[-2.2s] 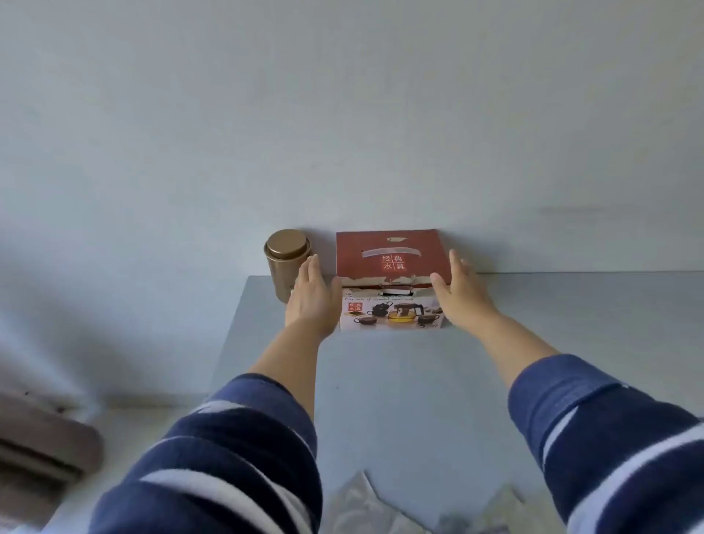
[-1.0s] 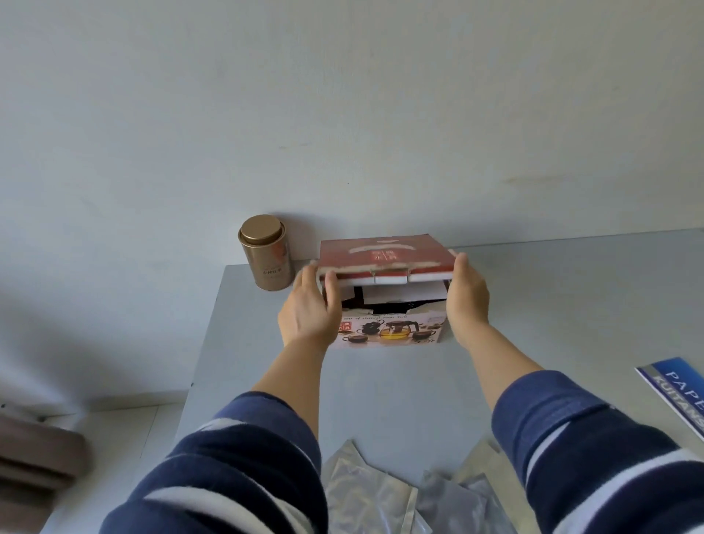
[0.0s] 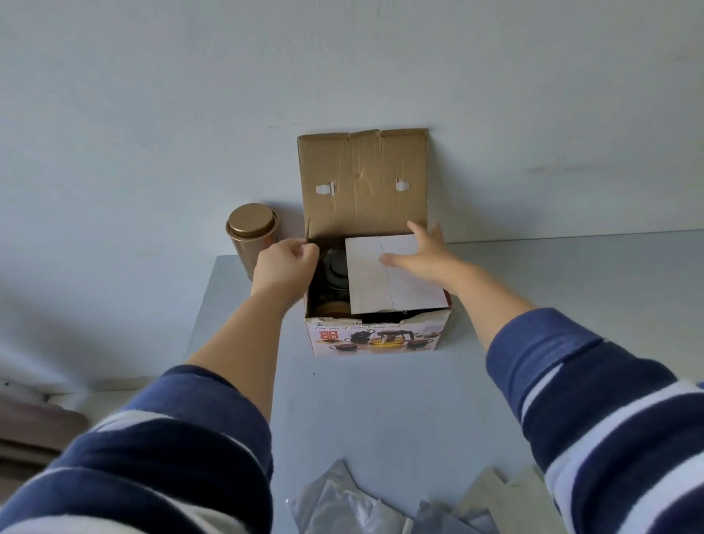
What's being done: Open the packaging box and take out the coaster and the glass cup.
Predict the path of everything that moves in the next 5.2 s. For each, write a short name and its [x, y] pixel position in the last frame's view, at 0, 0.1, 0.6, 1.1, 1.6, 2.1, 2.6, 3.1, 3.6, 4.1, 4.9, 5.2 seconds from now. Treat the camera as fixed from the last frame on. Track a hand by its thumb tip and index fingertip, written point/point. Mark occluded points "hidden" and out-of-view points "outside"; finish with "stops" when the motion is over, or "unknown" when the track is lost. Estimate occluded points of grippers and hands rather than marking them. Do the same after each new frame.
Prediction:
round wooden coaster: [333, 308] [333, 308] [333, 308] [333, 308] [345, 311] [343, 313] [345, 306] [377, 248] [580, 263] [572, 253] [548, 248] [547, 247]
round wooden coaster: hidden hidden hidden [405, 258] [405, 258] [402, 257] [401, 257] [456, 254] [641, 271] [642, 254] [612, 244] [616, 243]
round striped wooden coaster: hidden hidden hidden hidden hidden hidden hidden [372, 259] [570, 273] [567, 264] [547, 257] [546, 254]
round wooden coaster: hidden hidden hidden [405, 269] [405, 269] [402, 266] [401, 265] [454, 262] [636, 279] [634, 262] [603, 250] [605, 249]
left hand: [306, 246]/[318, 257] [288, 254]/[305, 265] [305, 284]/[312, 305] [302, 288]/[305, 283] [335, 297]/[326, 288] [323, 302]/[322, 292] [332, 297]/[337, 284] [359, 256]/[348, 235] [552, 292]/[557, 280] [559, 284]/[566, 276] [568, 264]/[525, 231] [572, 257]/[523, 231]
right hand: [379, 258]/[409, 220] [370, 292]/[405, 239] [402, 302]/[422, 265] [457, 256]/[453, 257] [464, 308]/[456, 309] [383, 277]/[402, 243] [389, 281]/[401, 245] [442, 280]/[454, 245] [627, 284]/[644, 263] [626, 268]/[634, 248] [602, 262]/[605, 238] [604, 259]/[609, 236]

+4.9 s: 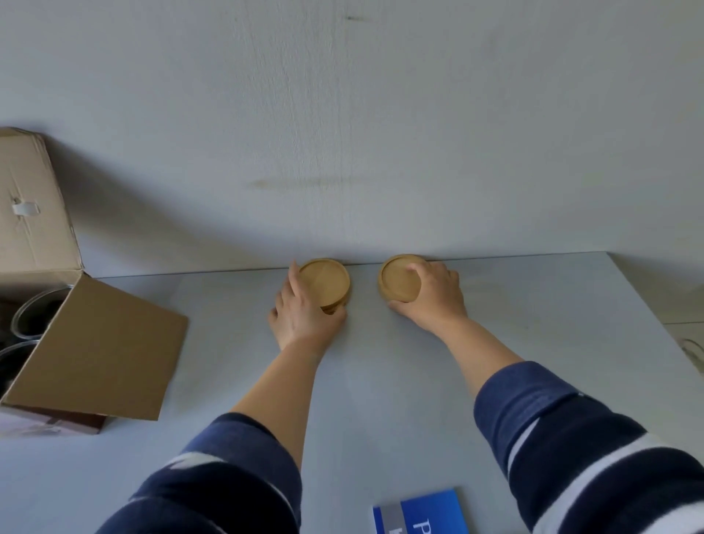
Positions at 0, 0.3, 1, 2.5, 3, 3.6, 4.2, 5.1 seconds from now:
round wooden coaster: [323, 282] [325, 281] [330, 361] hidden hidden [324, 359] stops
round wooden coaster: [405, 277] [404, 277] [427, 353] stops
glass cup with black handle: [13, 361] [13, 361] [13, 361] [27, 371] [20, 372] outside [299, 277] [322, 275]
glass cup with black handle: [40, 314] [40, 314] [40, 314] [42, 314] [15, 310] [111, 255] [397, 273] [406, 270]
left hand: [341, 305]/[288, 261] [346, 296]/[291, 260] [355, 379]/[286, 336] [25, 396]/outside [21, 395]/outside outside [317, 294]/[284, 263] [216, 273]/[197, 235]
right hand: [388, 302]/[407, 268] [386, 299]/[407, 266] [403, 383]/[434, 344] [58, 326]/[45, 289] [44, 325]/[4, 267] [94, 297]/[133, 216] [379, 303]/[411, 247] [329, 288]/[337, 233]

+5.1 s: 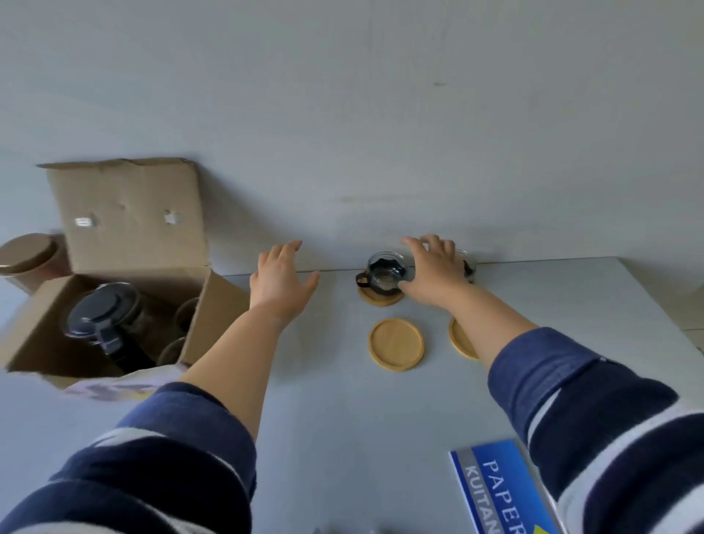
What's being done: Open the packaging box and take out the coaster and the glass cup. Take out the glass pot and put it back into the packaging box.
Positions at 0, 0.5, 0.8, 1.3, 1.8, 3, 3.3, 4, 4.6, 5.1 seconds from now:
glass cup with black handle: [172, 352] [172, 352] [165, 350] [159, 353] [160, 359] [394, 321] [404, 334] stops
glass cup with black handle: [187, 316] [187, 316] [185, 320] [185, 313] [157, 301] [466, 307] [476, 326] [483, 325] stops
left hand: [315, 268]/[297, 238] [180, 350]/[164, 340] [155, 351]/[152, 340] [153, 350]/[145, 356] [154, 353]/[146, 360] [406, 341]/[375, 315] [414, 349]/[386, 312] [297, 313]/[270, 282] [88, 364]/[31, 311] [109, 374]/[26, 321]
right hand: [400, 281]/[403, 238] [184, 291]/[178, 272] [185, 308]/[184, 290] [189, 314]/[187, 292] [177, 309]/[140, 269] [454, 344]/[462, 293] [476, 355]/[479, 300] [393, 324]/[388, 283] [107, 340]/[119, 335] [91, 348]/[112, 360]

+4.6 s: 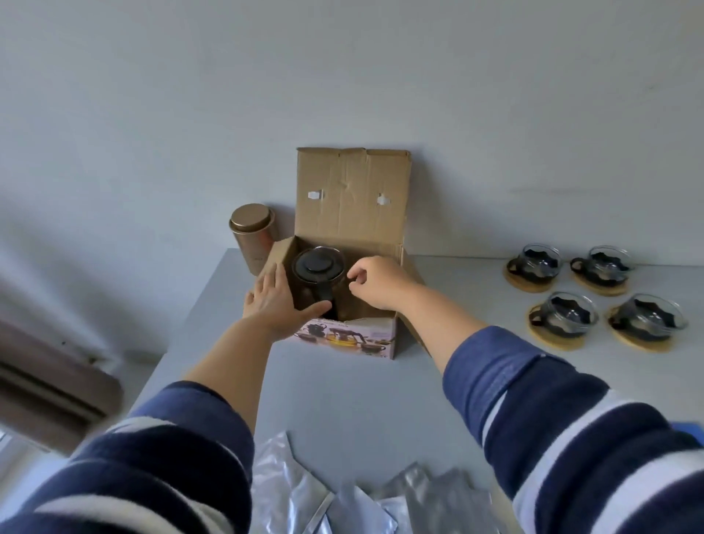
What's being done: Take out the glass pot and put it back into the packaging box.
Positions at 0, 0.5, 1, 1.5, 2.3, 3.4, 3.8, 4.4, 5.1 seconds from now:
red cardboard packaging box: [341, 299] [341, 299] [341, 299] [341, 299] [341, 299] [339, 288] [344, 293] [353, 279] [342, 271]
glass teapot with black lid: [319, 275] [321, 275] [361, 248] [469, 259] [480, 268] stops
left hand: [327, 301]/[280, 257] [336, 312]/[275, 265] [342, 307]/[276, 265] [342, 309]/[278, 267] [342, 306]/[279, 267] [313, 285]/[274, 274] [293, 281]/[283, 251] [313, 275]/[300, 251] [298, 266]/[273, 242]
right hand: [350, 283]/[349, 282] [321, 291]/[332, 303] [378, 232]/[384, 247] [483, 257]/[491, 275] [490, 271]/[506, 286] [453, 289]/[453, 270] [370, 290]/[371, 280] [399, 221]/[421, 194] [396, 259]/[385, 238]

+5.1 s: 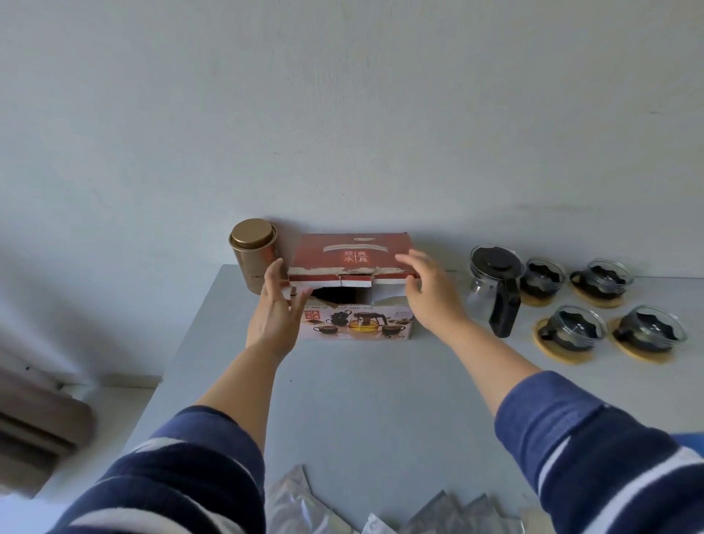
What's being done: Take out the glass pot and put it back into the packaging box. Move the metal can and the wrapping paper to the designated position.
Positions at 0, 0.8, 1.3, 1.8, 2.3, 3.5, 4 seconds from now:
red cardboard packaging box: [352, 288] [357, 282] [355, 284] [357, 276] stops
gold metal can: [256, 254] [256, 254] [256, 254] [256, 254] [256, 254] [319, 243] [680, 277]
left hand: [309, 284]/[281, 260] [303, 266]/[303, 253] [301, 274]/[301, 262] [304, 268]/[301, 257] [276, 362]/[244, 332] [341, 389]/[340, 367] [617, 426]/[559, 382]
right hand: [411, 276]/[398, 254] [409, 288]/[395, 265] [411, 292]/[391, 268] [406, 294]/[391, 269] [304, 273]/[285, 253] [293, 261]/[331, 230] [658, 288]/[693, 262]

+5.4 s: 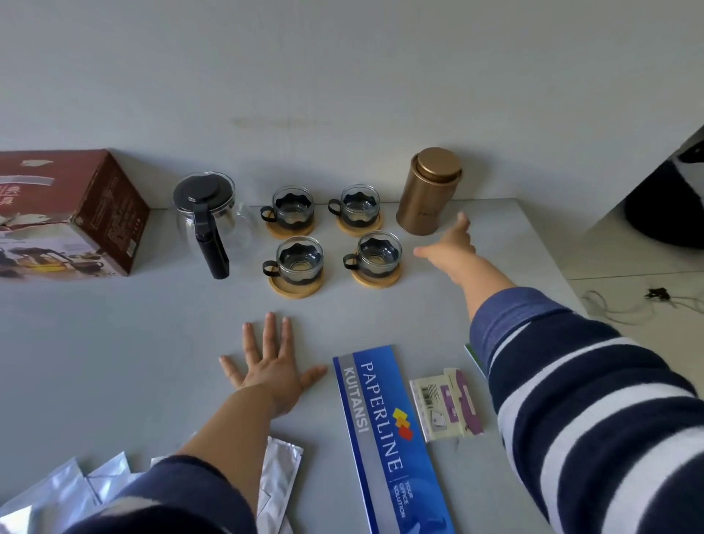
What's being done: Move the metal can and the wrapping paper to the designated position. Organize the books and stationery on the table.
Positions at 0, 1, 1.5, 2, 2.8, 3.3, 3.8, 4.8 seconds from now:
bunch of silver foil wrappers: [132, 490] [102, 492] [86, 494] [79, 493] [115, 489] outside outside outside
left hand: [328, 363]/[287, 317] outside/[104, 476] [7, 521]/[14, 454] outside outside/[13, 514] outside outside outside
right hand: [415, 250]/[461, 215] outside/[251, 446] outside/[212, 486] outside/[166, 494] outside/[93, 526] outside outside outside

